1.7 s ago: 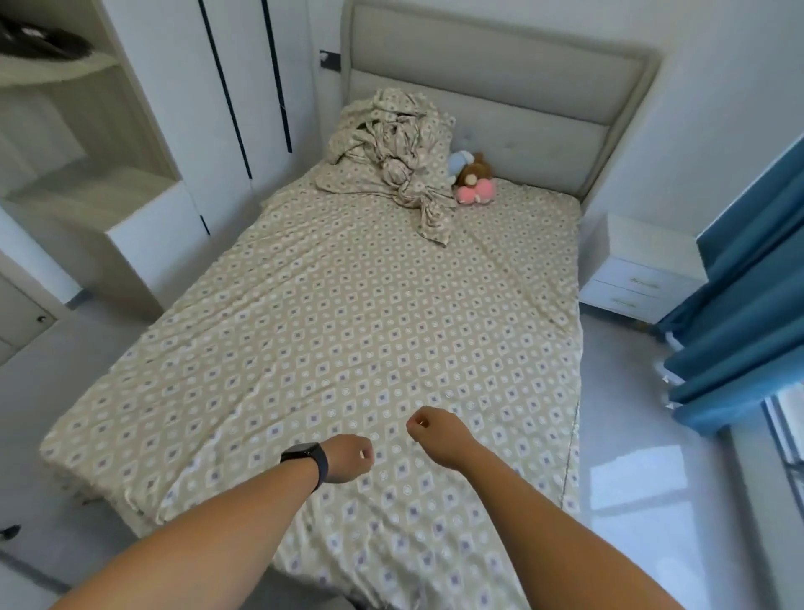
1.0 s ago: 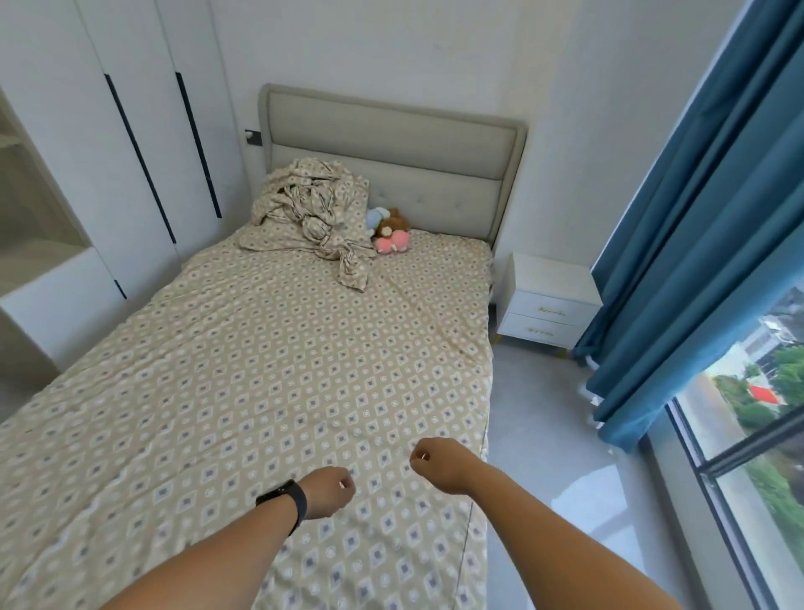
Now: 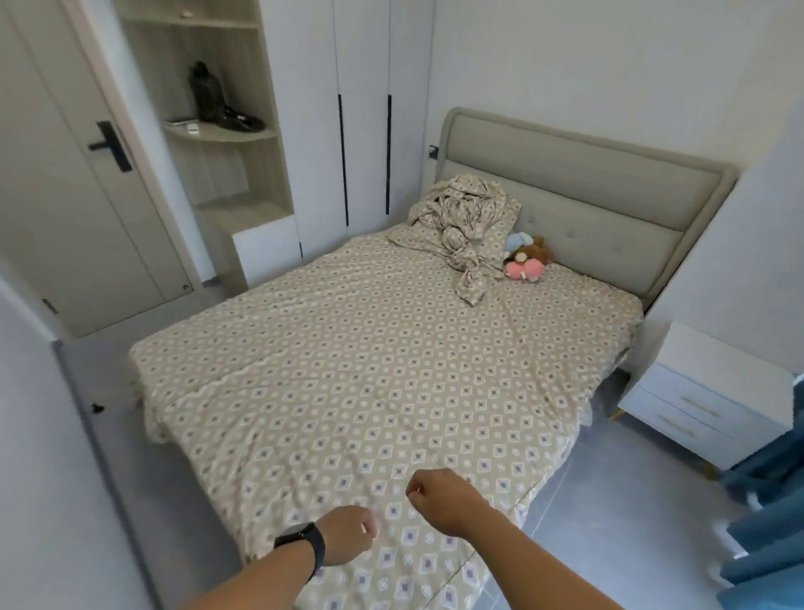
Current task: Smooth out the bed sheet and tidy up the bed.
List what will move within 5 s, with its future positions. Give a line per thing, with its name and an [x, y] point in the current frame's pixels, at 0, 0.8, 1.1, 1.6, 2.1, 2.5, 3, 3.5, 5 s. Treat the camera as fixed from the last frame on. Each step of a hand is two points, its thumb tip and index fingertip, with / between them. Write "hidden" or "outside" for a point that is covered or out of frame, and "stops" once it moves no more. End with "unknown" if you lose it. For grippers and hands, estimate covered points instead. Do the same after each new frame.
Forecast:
beige diamond-patterned bed sheet: [389, 358] [389, 358] [389, 358] [377, 462] [379, 465] [378, 454] [377, 469] [414, 547] [488, 574]
left hand: [369, 532]/[376, 536] outside outside outside outside outside outside outside outside
right hand: [414, 488]/[410, 492] [435, 573]/[439, 583] outside/[407, 605] outside outside outside outside outside outside

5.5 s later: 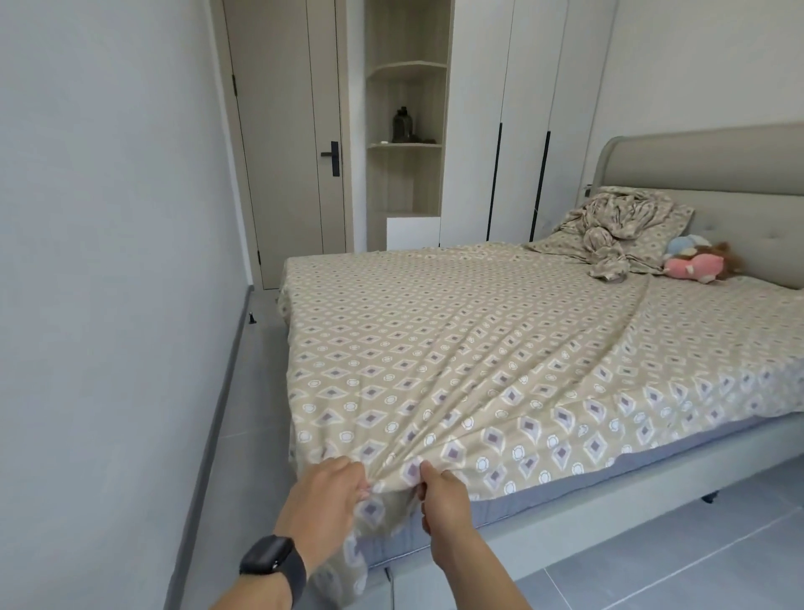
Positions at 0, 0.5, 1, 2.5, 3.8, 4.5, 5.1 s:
beige diamond-patterned bed sheet: [521, 327] [531, 324] [514, 334] [498, 336] [510, 345] [493, 327] [480, 302]
left hand: [363, 487]/[354, 501] [365, 522]/[351, 532] [319, 476]/[324, 490] [304, 487]/[306, 499] [349, 494]/[356, 498] [470, 456]/[445, 400] [470, 459]/[440, 396]
right hand: [426, 468]/[422, 491] [442, 507]/[444, 534] [402, 492]/[399, 528] [344, 521]/[352, 552] [451, 501]/[450, 526] [482, 409]/[495, 388] [502, 398]/[499, 404]

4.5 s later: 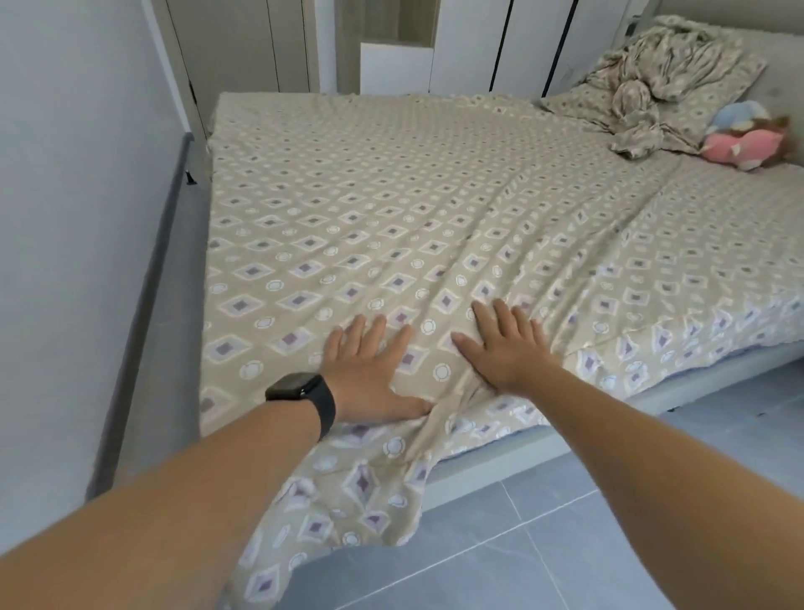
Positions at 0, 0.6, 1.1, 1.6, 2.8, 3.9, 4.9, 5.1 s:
beige diamond-patterned bed sheet: [490, 220] [474, 178] [452, 210] [476, 213] [588, 155] [695, 174] [744, 192] [764, 193]
left hand: [433, 407]/[408, 322] [433, 417]/[403, 315] [432, 413]/[395, 312] [443, 380]/[404, 299] [751, 288]/[729, 298] outside outside outside
right hand: [458, 336]/[479, 303] [487, 319]/[481, 325] [476, 335]/[467, 341] [495, 320]/[488, 315] outside outside outside outside

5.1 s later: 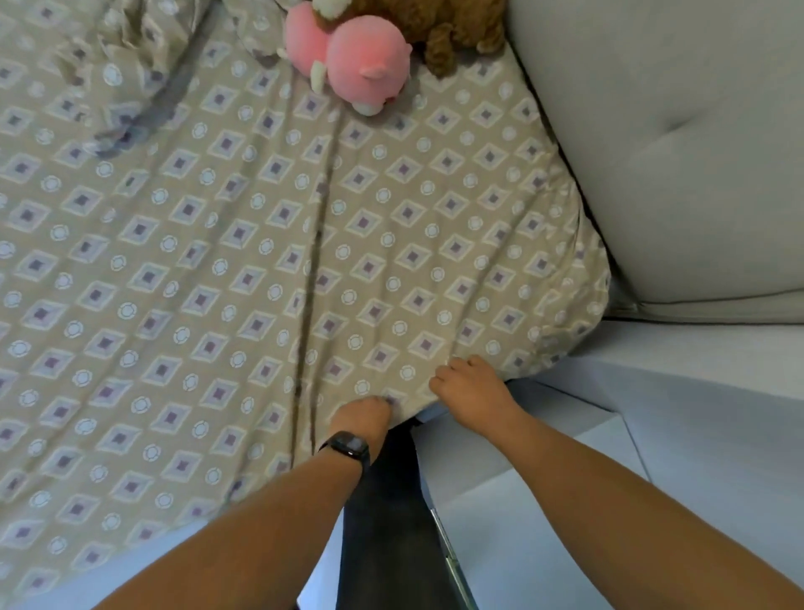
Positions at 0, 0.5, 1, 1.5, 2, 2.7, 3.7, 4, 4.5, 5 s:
beige diamond-patterned bed sheet: [251, 277] [269, 273] [302, 239] [376, 282] [393, 294] [407, 302] [373, 309] [390, 304] [395, 302] [387, 302]
left hand: [368, 427]/[384, 403] [434, 392]/[427, 393] [438, 299]/[472, 227] [476, 245]/[514, 172] [489, 257]/[548, 187] [581, 198]/[569, 179] [510, 213]/[519, 183] [522, 175]/[527, 161] [549, 162]/[550, 166] [555, 179]/[556, 157]
right hand: [483, 423]/[462, 406] [473, 341]/[481, 348] [585, 309]/[584, 313] [580, 257]/[598, 262] [617, 266]/[614, 275] [616, 278]/[615, 285] [602, 316]/[614, 334] [612, 284]/[614, 298] [625, 309]/[616, 312] [582, 251]/[600, 245]

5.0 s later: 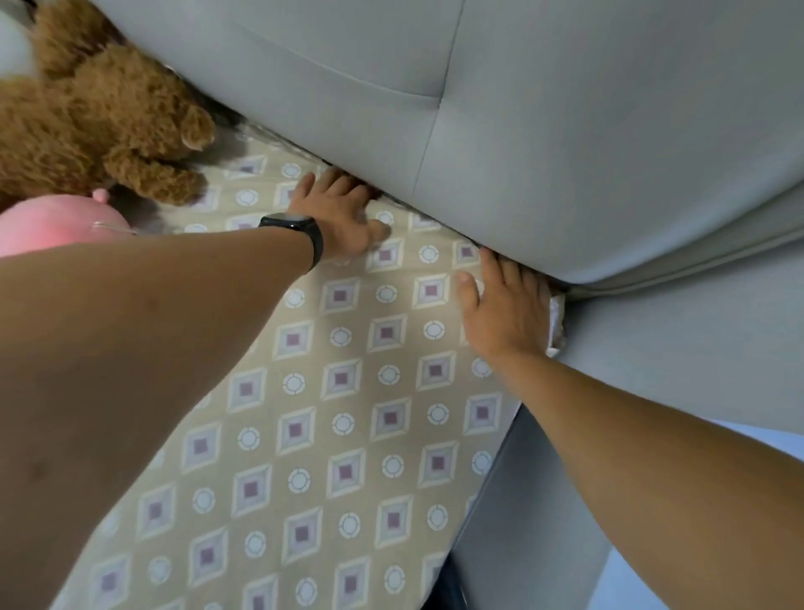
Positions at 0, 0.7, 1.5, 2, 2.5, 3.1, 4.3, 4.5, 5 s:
beige diamond-patterned bed sheet: [339, 415] [185, 422] outside outside outside [155, 566] [178, 545] [195, 520] [190, 461]
left hand: [384, 220]/[374, 190] [342, 520]/[352, 423] unknown
right hand: [472, 275]/[488, 250] [476, 415]/[487, 351] unknown

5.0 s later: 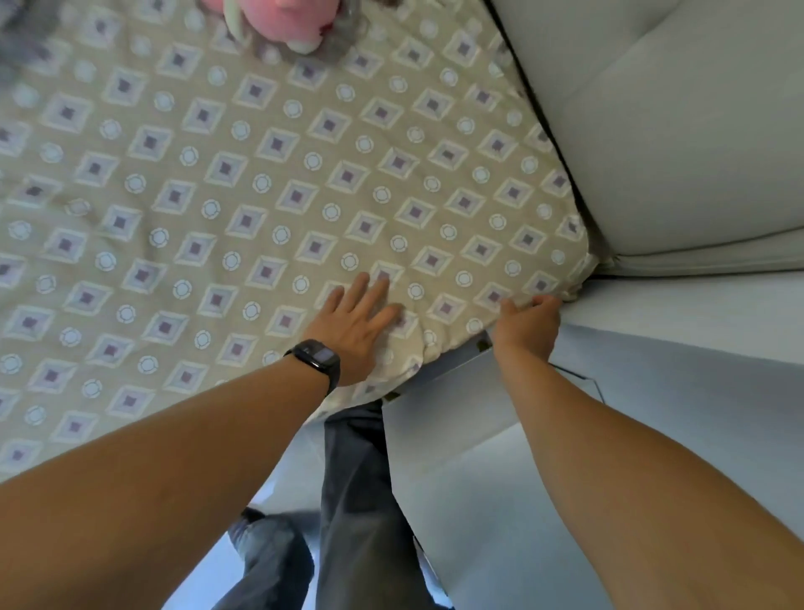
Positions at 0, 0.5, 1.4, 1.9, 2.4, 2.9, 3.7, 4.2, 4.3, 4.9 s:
beige diamond-patterned bed sheet: [251, 214] [271, 198] outside outside outside outside outside outside outside outside
left hand: [371, 344]/[401, 296] [401, 352]/[422, 288] outside/[44, 523] unknown
right hand: [510, 299]/[529, 301] [545, 280]/[546, 275] [287, 305]/[353, 228] unknown

